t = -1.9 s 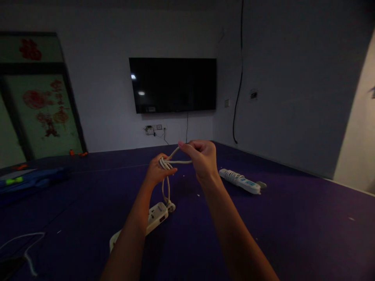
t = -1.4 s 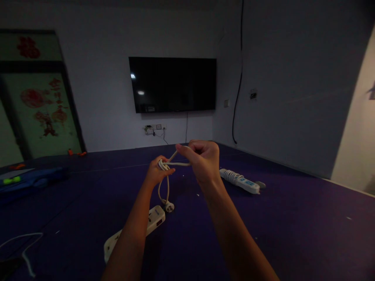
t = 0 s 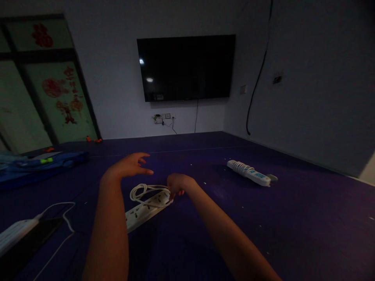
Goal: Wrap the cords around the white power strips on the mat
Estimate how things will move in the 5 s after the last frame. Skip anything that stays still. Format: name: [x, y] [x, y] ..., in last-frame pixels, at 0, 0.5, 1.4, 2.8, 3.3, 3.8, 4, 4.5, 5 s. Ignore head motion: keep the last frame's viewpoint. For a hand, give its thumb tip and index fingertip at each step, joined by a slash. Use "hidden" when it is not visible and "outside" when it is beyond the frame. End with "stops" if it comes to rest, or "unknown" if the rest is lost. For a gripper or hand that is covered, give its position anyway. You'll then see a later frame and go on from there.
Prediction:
cream-white power strip with cord: [145, 211] [147, 212] [149, 209] [104, 192] stops
left hand: [152, 174]/[150, 158] [151, 219]/[161, 187] [155, 215]/[155, 201] [116, 185]/[105, 190] [117, 185]/[106, 190] unknown
right hand: [170, 208]/[173, 199] [167, 198]/[171, 192] [168, 187]/[172, 185] [170, 184]/[173, 182] [175, 178]/[178, 177] [217, 156]/[220, 155] [232, 158]/[239, 154] [237, 171]/[254, 164] [242, 171]/[255, 172]

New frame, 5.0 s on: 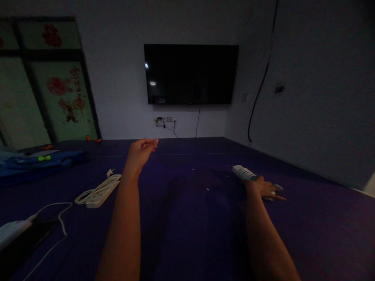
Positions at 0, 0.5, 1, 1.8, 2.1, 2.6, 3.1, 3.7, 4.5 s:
white power strip with blue sockets: [252, 180] [254, 173] [247, 138] [178, 139] [172, 136] [165, 140] [160, 136] [154, 141] [159, 138]
left hand: [158, 140]/[158, 143] [156, 140]/[156, 143] [152, 139]/[153, 143] [180, 133]/[179, 138] [177, 134]/[171, 134] [165, 134]/[159, 133] [144, 132]/[148, 131] [142, 138]/[149, 139] [150, 129]/[149, 135]
right hand: [245, 178]/[258, 180] [245, 173]/[262, 177] [244, 135]/[243, 145] [181, 151]/[187, 138] [177, 157]/[180, 136] [187, 155]/[180, 139] [192, 152]/[181, 143] [190, 154]/[182, 156] [220, 142]/[215, 140]

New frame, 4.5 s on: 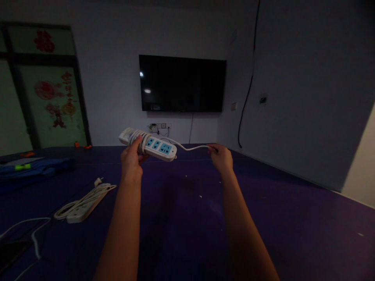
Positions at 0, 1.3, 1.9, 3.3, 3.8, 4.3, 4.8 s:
left hand: [141, 136]/[140, 141] [143, 136]/[147, 142] [142, 140]/[138, 141] [148, 140]/[144, 144] [144, 139]/[145, 144] [148, 138]/[148, 146] [141, 140]/[137, 144]
right hand: [210, 148]/[207, 147] [179, 157]/[173, 149] [182, 166]/[180, 166] [172, 157]/[172, 167] [169, 177]/[167, 161] [162, 173]/[159, 165] [171, 161]/[169, 167]

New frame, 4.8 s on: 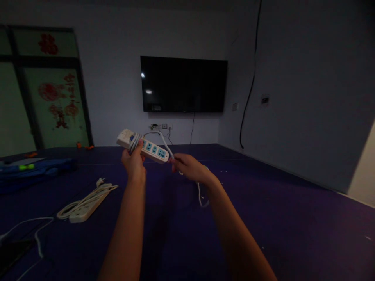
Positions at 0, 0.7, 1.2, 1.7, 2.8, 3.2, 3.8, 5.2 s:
white power strip with blue sockets: [144, 147] [148, 146] [156, 146] [160, 147] [155, 148] [161, 147] [157, 146] [172, 143]
left hand: [141, 140]/[137, 145] [135, 140]/[142, 147] [145, 139]/[149, 145] unknown
right hand: [171, 162]/[170, 168] [195, 176]/[191, 176] [176, 178]/[174, 168] [156, 180]/[159, 183] [195, 153]/[190, 152] [193, 166]/[189, 167] [207, 166]/[205, 166] [185, 154]/[187, 145]

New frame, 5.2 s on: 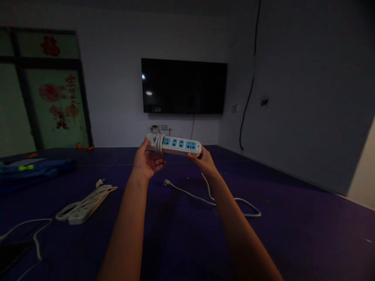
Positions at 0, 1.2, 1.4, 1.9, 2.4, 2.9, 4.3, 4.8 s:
white power strip with blue sockets: [173, 144] [168, 156] [177, 159] [168, 140] [168, 143] [158, 153] [150, 159] [144, 185]
left hand: [147, 138]/[158, 147] [155, 140]/[153, 153] [155, 139]/[156, 147] [146, 139]/[149, 144] [147, 138]/[152, 146] [144, 140]/[143, 151] [144, 142]/[138, 152] unknown
right hand: [186, 156]/[188, 146] [200, 148]/[200, 147] [205, 150]/[204, 150] [189, 153]/[183, 147] [179, 160]/[176, 159] [202, 156]/[193, 148] [192, 174]/[180, 162] [214, 156]/[208, 145]

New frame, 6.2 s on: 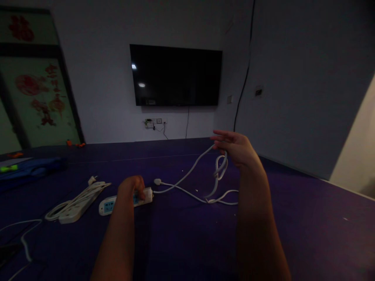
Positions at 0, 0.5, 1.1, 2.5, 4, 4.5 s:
white power strip with blue sockets: [126, 201] [125, 216] stops
left hand: [143, 200]/[144, 192] [177, 173]/[176, 164] [165, 148]/[165, 157] [181, 161]/[186, 158] [172, 185]/[175, 174] [167, 189]/[168, 186]
right hand: [213, 143]/[211, 133] [182, 147]/[177, 139] [183, 151]/[185, 135] [199, 125]/[179, 128] [282, 144]/[281, 141] [261, 146]/[261, 145]

